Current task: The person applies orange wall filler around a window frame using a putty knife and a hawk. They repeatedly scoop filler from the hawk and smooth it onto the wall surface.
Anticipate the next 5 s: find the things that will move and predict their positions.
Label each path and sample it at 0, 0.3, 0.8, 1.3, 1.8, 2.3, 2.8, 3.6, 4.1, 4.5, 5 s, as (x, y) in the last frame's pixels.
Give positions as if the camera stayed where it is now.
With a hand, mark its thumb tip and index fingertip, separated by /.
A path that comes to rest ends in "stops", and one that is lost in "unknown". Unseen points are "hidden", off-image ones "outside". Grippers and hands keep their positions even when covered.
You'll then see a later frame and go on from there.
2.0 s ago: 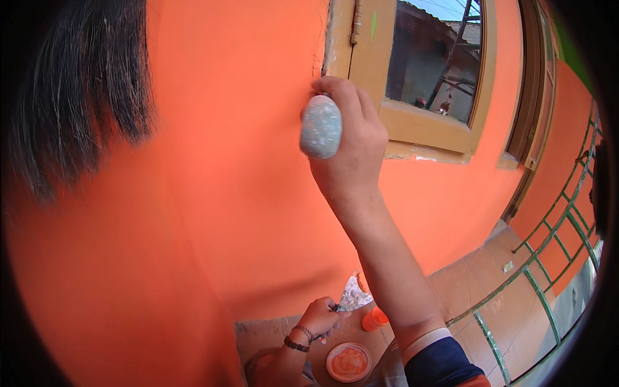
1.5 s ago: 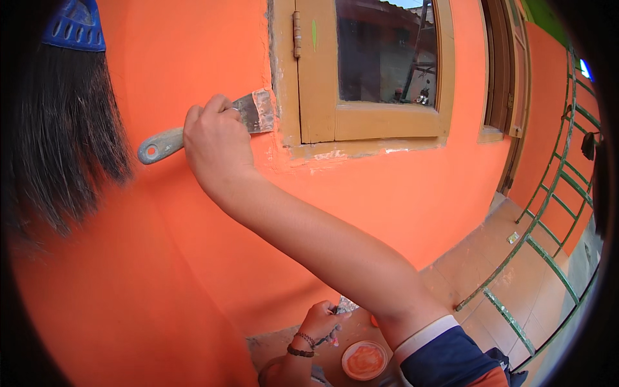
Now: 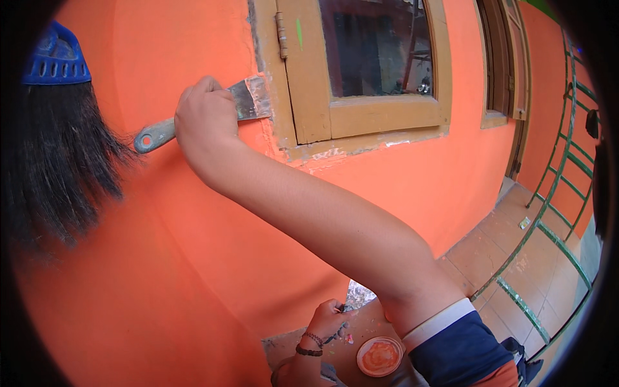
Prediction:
putty knife with grey wooden handle: (211, 112) (200, 123) (209, 105) (206, 97) (187, 118) (212, 106) (201, 128) (203, 144) (206, 148) (395, 214) (389, 219)
wide paint-stained scraper with teal handle: (356, 298) (353, 302) (358, 294) (353, 297) (352, 304) (358, 296) (358, 297) (355, 303) (356, 300) (351, 288) (362, 280)
left hand: (355, 311)/(346, 315) (355, 310)/(346, 314) (357, 310)/(347, 315) (354, 310)/(344, 315) (355, 310)/(346, 313) (357, 311)/(347, 315) (356, 311)/(346, 315) (356, 313)/(346, 315) (355, 312)/(346, 314) (349, 306)/(343, 310) (361, 297)/(352, 301)
right hand: (203, 122)/(210, 104) (193, 130)/(201, 112) (221, 119)/(225, 102) (201, 106)/(210, 88) (173, 131)/(186, 109) (225, 123)/(227, 94) (201, 130)/(206, 107) (204, 149)/(208, 129) (215, 160)/(215, 138) (381, 212)/(381, 199) (394, 220)/(389, 200)

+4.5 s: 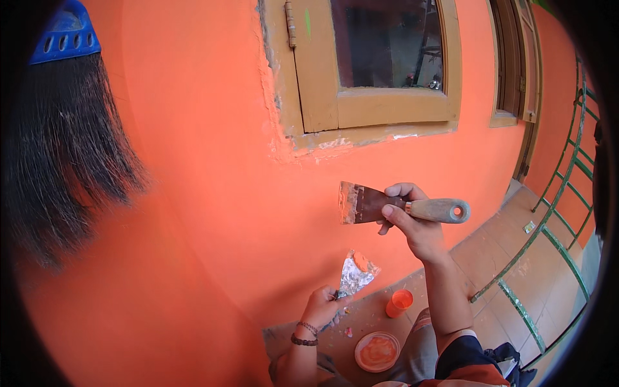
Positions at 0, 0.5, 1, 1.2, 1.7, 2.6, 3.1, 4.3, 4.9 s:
putty knife with grey wooden handle: (399, 207) (392, 211) (425, 223) (441, 228) (441, 259) (451, 253) (475, 233) (449, 248) (457, 248)
wide paint-stained scraper with teal handle: (353, 280) (364, 272) (370, 271) (371, 270) (380, 265) (386, 264) (385, 261) (377, 257) (373, 256)
left hand: (349, 297)/(344, 302) (362, 289)/(352, 293) (366, 291)/(359, 292) (363, 292)/(356, 292) (373, 287)/(364, 285) (377, 289)/(372, 287) (377, 285)/(370, 283) (373, 280)/(365, 279) (370, 278)/(362, 280)
right hand: (385, 204)/(385, 191) (398, 212)/(393, 193) (436, 223)/(431, 208) (459, 233)/(452, 220) (451, 258)/(459, 255) (450, 255)/(468, 253) (478, 220)/(481, 229) (438, 248)/(453, 253) (442, 246)/(456, 250)

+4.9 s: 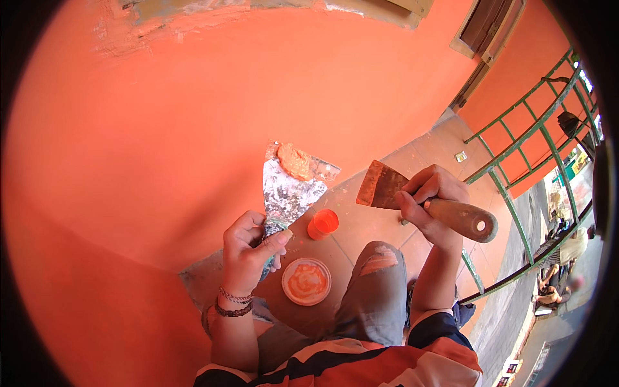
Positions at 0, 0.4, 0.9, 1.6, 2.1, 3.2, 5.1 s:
putty knife with grey wooden handle: (421, 201) (403, 157) outside hidden hidden hidden (410, 178)
wide paint-stained scraper with teal handle: (287, 196) (283, 195) (285, 198) (288, 196) (284, 198) (278, 212) (293, 190)
right hand: (397, 194)/(420, 204) (443, 136)/(413, 146) outside unknown

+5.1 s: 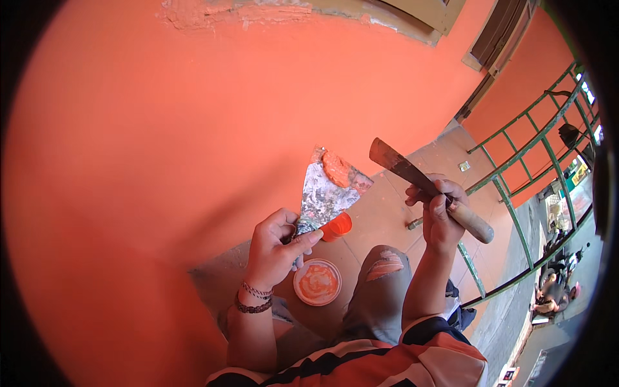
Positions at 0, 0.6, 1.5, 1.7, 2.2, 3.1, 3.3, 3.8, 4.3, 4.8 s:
putty knife with grey wooden handle: (430, 190) (420, 202) (414, 210) (446, 193) (428, 207) (434, 208) (436, 200) (442, 144) outside outside
wide paint-stained scraper with teal handle: (324, 196) (333, 199) (331, 198) (327, 194) (327, 199) (333, 222) (337, 221) (267, 198) (234, 196) (233, 195)
left hand: (316, 233)/(305, 231) (326, 229)/(316, 228) (320, 234)/(313, 230) (319, 232)/(307, 226) (319, 230)/(303, 230) (300, 232)/(297, 224) (295, 235)/(297, 225) (278, 227)/(262, 233) (251, 229)/(235, 238) (252, 228)/(238, 237)
right hand: (442, 198)/(438, 176) (433, 216)/(430, 200) (400, 209)/(400, 197) (451, 188)/(451, 180) (435, 208)/(445, 200) (446, 208)/(449, 199) (454, 201)/(454, 194) (470, 159)/(467, 126) unknown

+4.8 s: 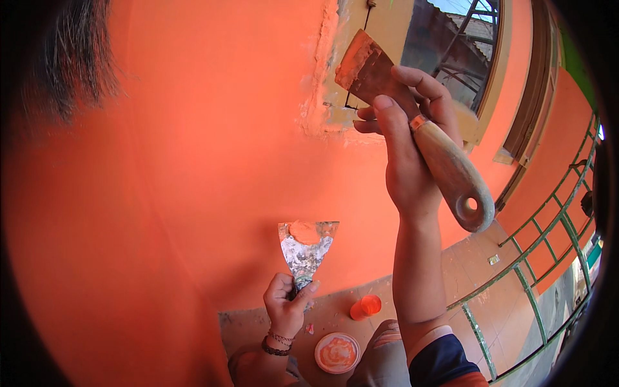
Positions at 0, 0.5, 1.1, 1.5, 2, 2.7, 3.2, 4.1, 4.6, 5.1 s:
putty knife with grey wooden handle: (412, 120) (412, 125) (378, 95) (365, 80) (214, 75) (182, 162) (440, 236) (455, 283) (453, 302) (449, 303)
wide paint-stained scraper with teal handle: (305, 255) (295, 258) (291, 259) (293, 259) (290, 264) (290, 292) (310, 258) (365, 286) (383, 296) (375, 296)
left hand: (313, 284)/(299, 288) (309, 283)/(296, 285) (306, 284)/(293, 288) (306, 284)/(290, 292) (303, 283)/(290, 286) (301, 283)/(290, 283) (313, 285)/(305, 286) (364, 304)/(359, 303) (377, 316)/(372, 314) (369, 314)/(361, 310)
right hand: (386, 95)/(393, 75) (388, 104)/(394, 85) (348, 80)/(363, 101) (331, 68)/(340, 55) (226, 80)/(236, 55) (214, 161)/(223, 126) (438, 239)/(441, 215) (445, 277)/(444, 274) (436, 300)/(442, 296) (430, 308)/(442, 297)

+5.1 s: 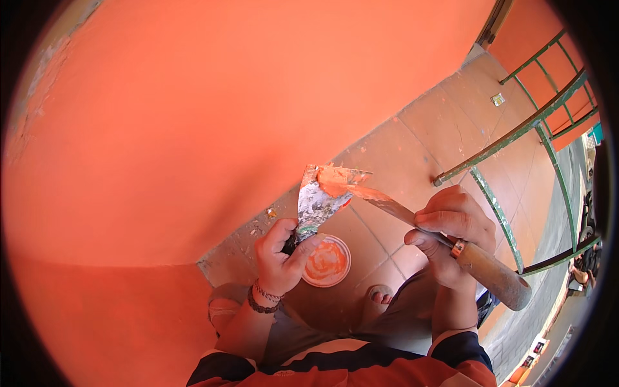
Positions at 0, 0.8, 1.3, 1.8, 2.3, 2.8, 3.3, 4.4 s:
putty knife with grey wooden handle: (435, 234) (461, 241) (466, 167) (486, 165) (474, 176) (484, 183) (501, 151) (447, 186)
wide paint-stained scraper with teal handle: (319, 203) (333, 209) (346, 226) (357, 227) (356, 246) (356, 233) (374, 193) (358, 204)
left hand: (317, 236)/(304, 232) (333, 232)/(321, 223) (334, 241)/(327, 230) (334, 255)/(335, 245) (321, 272)/(342, 253) (341, 264)/(313, 251) (352, 228)/(337, 235) (343, 235)/(333, 224)
right hand: (397, 240)/(417, 222) (429, 256)/(452, 230) (483, 137)/(462, 151) (507, 179)/(494, 164) (489, 201)/(491, 185) (492, 202)/(494, 184) (510, 171)/(520, 142) (426, 195)/(444, 179)

